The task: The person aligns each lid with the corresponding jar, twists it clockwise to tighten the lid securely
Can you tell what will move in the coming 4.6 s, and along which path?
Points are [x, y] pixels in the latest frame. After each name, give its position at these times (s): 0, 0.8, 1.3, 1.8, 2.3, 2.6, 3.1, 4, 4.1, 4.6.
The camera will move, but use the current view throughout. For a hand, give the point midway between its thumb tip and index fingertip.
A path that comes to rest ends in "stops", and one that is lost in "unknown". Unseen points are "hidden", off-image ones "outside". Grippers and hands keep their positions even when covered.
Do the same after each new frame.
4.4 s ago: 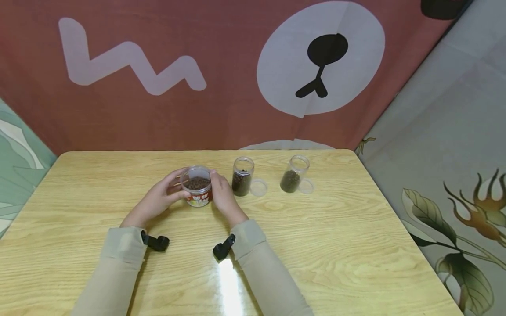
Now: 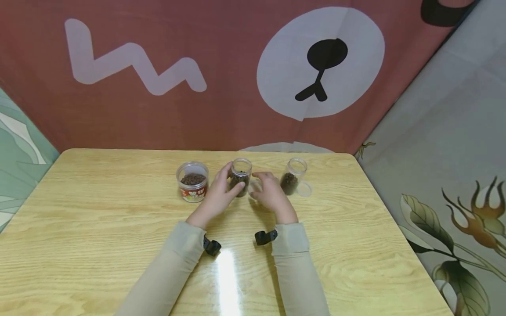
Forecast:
tall clear jar of dark grains: [240, 178] [240, 178] [239, 178] [238, 179] [238, 181] [239, 184] [238, 187] [238, 193] [238, 194] [236, 198]
round translucent plastic lid: [255, 189] [254, 188] [254, 188] [255, 186] [256, 184] [258, 180] [259, 178] [260, 172] stops
left hand: [239, 172] [237, 171] [236, 171] [235, 173] [236, 175] [237, 178] [237, 180] [236, 187] [237, 188] [234, 192]
right hand: [254, 183] [252, 186] [252, 187] [255, 183] [256, 177] [259, 174] [259, 173] [260, 166] stops

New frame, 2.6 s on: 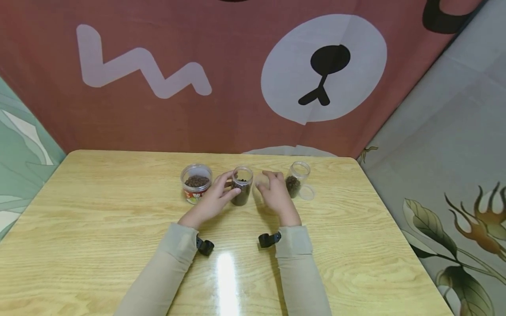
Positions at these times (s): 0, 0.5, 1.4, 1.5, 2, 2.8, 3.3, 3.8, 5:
tall clear jar of dark grains: [242, 186] [241, 189] [241, 195] [242, 196] [239, 200] [237, 207] [235, 211] [233, 213] [231, 213]
round translucent plastic lid: [261, 183] [262, 180] [264, 175] [264, 175] [262, 173] [260, 175] [254, 179] [249, 180] [235, 195]
left hand: [240, 180] [240, 182] [240, 189] [240, 190] [238, 194] [236, 202] [235, 206] [232, 207] [231, 206]
right hand: [262, 176] [262, 175] [263, 168] [263, 169] [264, 169] [262, 173] [259, 177] [254, 186] [238, 203]

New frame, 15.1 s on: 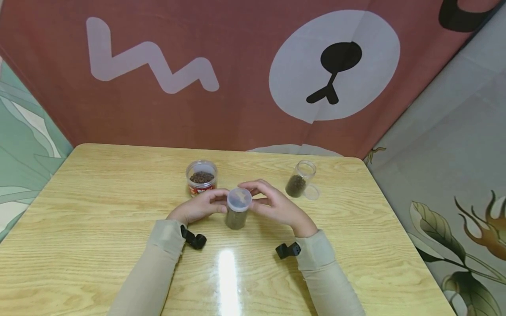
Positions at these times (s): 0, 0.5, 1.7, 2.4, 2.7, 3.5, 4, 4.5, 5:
tall clear jar of dark grains: [237, 210] [237, 209] [237, 210] [238, 210] [238, 210] [243, 201] [245, 192] [247, 187] [245, 182]
round translucent plastic lid: [240, 198] [239, 198] [240, 197] [240, 198] [241, 199] [245, 188] [247, 179] [249, 173] [247, 168]
left hand: [236, 204] [236, 204] [236, 204] [236, 205] [237, 206] [240, 196] [242, 187] [243, 182] [240, 177]
right hand: [245, 197] [246, 198] [242, 199] [248, 205] [248, 207] [250, 197] [253, 187] [255, 182] [253, 176]

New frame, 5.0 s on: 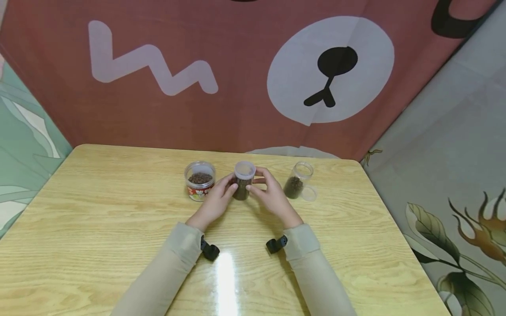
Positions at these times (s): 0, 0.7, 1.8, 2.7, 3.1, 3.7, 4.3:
left hand: [238, 178] [237, 175] [240, 169] [277, 176] [287, 180] [290, 181] [295, 175]
right hand: [251, 177] [250, 174] [263, 165] [311, 156] [326, 167] [311, 183] [306, 189]

